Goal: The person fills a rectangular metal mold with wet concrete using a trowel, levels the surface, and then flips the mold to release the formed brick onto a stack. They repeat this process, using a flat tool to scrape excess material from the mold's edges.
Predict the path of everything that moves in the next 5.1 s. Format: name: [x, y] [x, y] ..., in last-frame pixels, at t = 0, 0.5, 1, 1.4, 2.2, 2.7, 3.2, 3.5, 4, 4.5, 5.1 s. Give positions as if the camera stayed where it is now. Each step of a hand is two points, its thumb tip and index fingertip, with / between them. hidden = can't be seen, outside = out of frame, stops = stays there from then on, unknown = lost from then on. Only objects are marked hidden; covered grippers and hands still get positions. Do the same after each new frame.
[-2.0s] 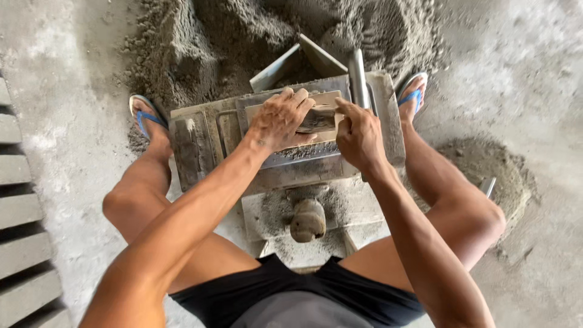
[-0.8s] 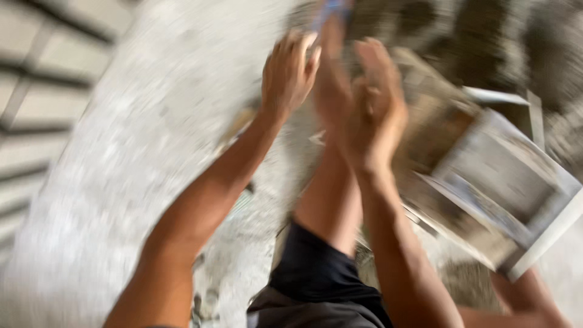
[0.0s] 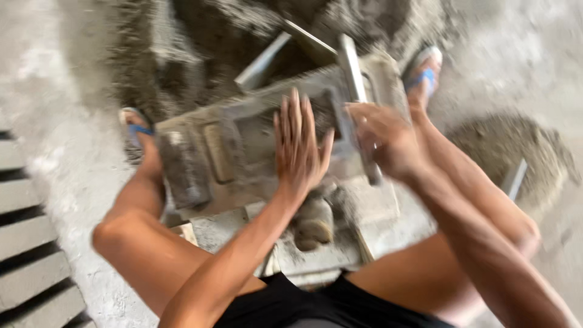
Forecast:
flat rectangular metal trowel: [516, 180] [521, 169] [420, 178] [499, 185] [389, 113] [384, 71] [314, 106] [368, 64] [370, 87] [275, 119] [557, 111]
left hand: [334, 135]/[308, 103] outside/[552, 186] [574, 161]/[558, 150] outside [264, 104]/[261, 82] [218, 116]/[218, 89] [255, 112]/[249, 88] [256, 111]/[252, 86] [249, 112]/[246, 88] [220, 120]/[219, 90] [477, 87]/[486, 81]
right hand: [373, 138]/[357, 122] [500, 196]/[508, 201] [413, 188]/[415, 193] [489, 186]/[492, 198] [377, 138]/[396, 130] [386, 88]/[397, 71] [317, 109]/[342, 69] [369, 74]/[381, 56] [369, 89]/[388, 83] [282, 128]/[305, 103] [564, 136]/outside

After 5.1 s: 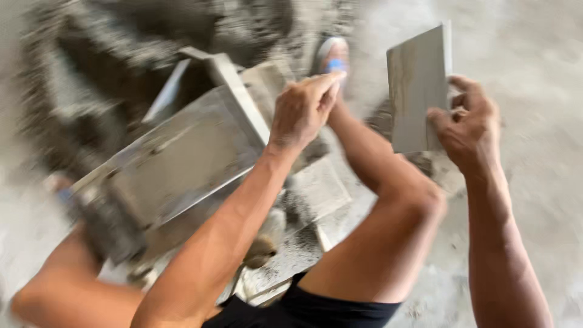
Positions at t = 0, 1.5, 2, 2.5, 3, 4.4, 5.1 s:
flat rectangular metal trowel: [419, 89] [448, 151] stops
steel pipe: [244, 105] [244, 105] [252, 124] [257, 129] [159, 120] [130, 161] [189, 190]
metal press lid with raised handle: [111, 223] [98, 234] [194, 157] [192, 150] [189, 157] [185, 171] [186, 161]
left hand: [330, 93]/[338, 83] [89, 221]/[69, 237] [201, 178]/[175, 155] [208, 171]/[183, 148] [208, 177]/[174, 146] [184, 211]/[144, 170] [184, 211]/[143, 169]
right hand: [432, 112]/[447, 84] [248, 138]/[256, 123] [271, 133]/[277, 138] [282, 140]/[286, 133] [128, 141]/[165, 129] [144, 200]/[127, 206] [163, 194]/[191, 203]

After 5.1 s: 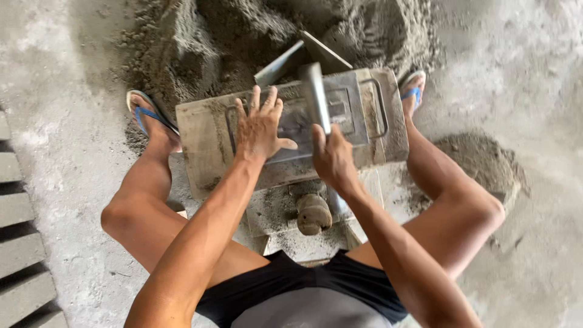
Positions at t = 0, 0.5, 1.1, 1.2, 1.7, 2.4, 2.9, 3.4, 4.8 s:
rectangular metal mold with handles: [305, 123] [305, 123] [305, 123] [305, 123] [307, 130] [292, 86] [322, 202] [323, 222] [319, 220]
steel pipe: [324, 137] [320, 134] [347, 149] [382, 141] [381, 106] stops
metal press lid with raised handle: [305, 118] [306, 119] [306, 121] [305, 122] [305, 122] [293, 90] [321, 207] [326, 234] [314, 201]
left hand: [297, 155]/[281, 109] [296, 151]/[279, 109] [295, 133]/[269, 103] [259, 105]/[246, 102] [233, 114]/[236, 127] [223, 102]/[230, 118] [256, 163]/[253, 177] [256, 202]/[260, 214] [314, 221]/[301, 196]
right hand: [314, 130]/[315, 149] [315, 123]/[313, 146] [346, 131]/[339, 154] [378, 123]/[372, 140] [383, 112]/[389, 109] [335, 39]/[334, 48] [396, 177]/[388, 179] [384, 182]/[382, 196] [342, 211]/[329, 190]

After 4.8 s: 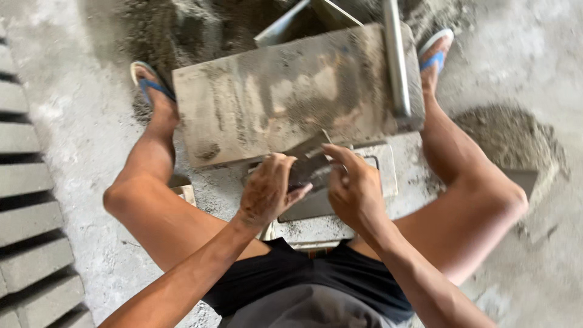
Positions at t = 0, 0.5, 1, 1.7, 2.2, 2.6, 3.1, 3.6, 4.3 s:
metal press lid with raised handle: [305, 166] [200, 109] [201, 117] stops
fresh concrete brick: [308, 208] [308, 208] [308, 208] [306, 146] hidden hidden hidden hidden outside
left hand: [307, 189]/[293, 161] [220, 118]/[191, 112] [251, 161]/[263, 170] [230, 128]/[257, 140] unknown
right hand: [333, 176]/[319, 152] [200, 92]/[189, 84] [383, 150]/[379, 143] [345, 114]/[338, 124] unknown

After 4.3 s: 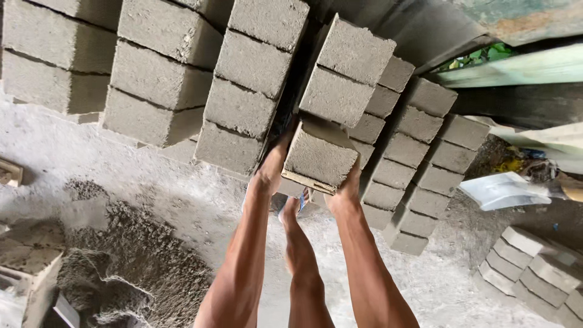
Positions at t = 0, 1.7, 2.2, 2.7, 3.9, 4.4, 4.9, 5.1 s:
black rectangular base plate: [308, 182] [124, 314] outside outside outside outside outside outside
left hand: [297, 141]/[305, 122] [55, 291]/[93, 274] outside outside outside outside/[19, 324] outside/[39, 326] outside/[36, 321]
right hand: [359, 143]/[341, 138] [126, 327]/[158, 275] outside outside outside outside outside outside

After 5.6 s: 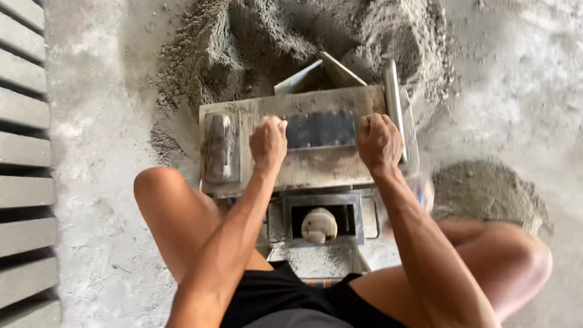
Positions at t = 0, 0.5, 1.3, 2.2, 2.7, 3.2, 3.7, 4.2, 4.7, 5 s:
rectangular metal mold with handles: [322, 220] [322, 213] [330, 209] [320, 127] stops
flat metal scooping plate: [299, 77] [299, 77] [299, 77] [306, 71] outside [272, 41] [275, 50] [279, 30] [299, 46] [309, 87]
flat metal scooping plate: [343, 71] [343, 71] [343, 71] [335, 65] outside [316, 48] [338, 57] [365, 23] [356, 61] [356, 141]
left hand: [286, 131]/[279, 135] [274, 207]/[272, 212] [245, 186]/[246, 205] [302, 83]/[293, 78] outside [268, 55]/[269, 52] [277, 69]/[277, 71] [274, 60]/[272, 49] [291, 61]/[286, 59] [290, 91]/[301, 89]
right hand: [361, 126]/[368, 134] [358, 212]/[361, 214] [407, 174]/[406, 179] [340, 73]/[347, 73] outside [317, 54]/[318, 47] [338, 74]/[333, 72] [361, 55]/[358, 41] [360, 66]/[347, 57] [364, 130]/[368, 131]

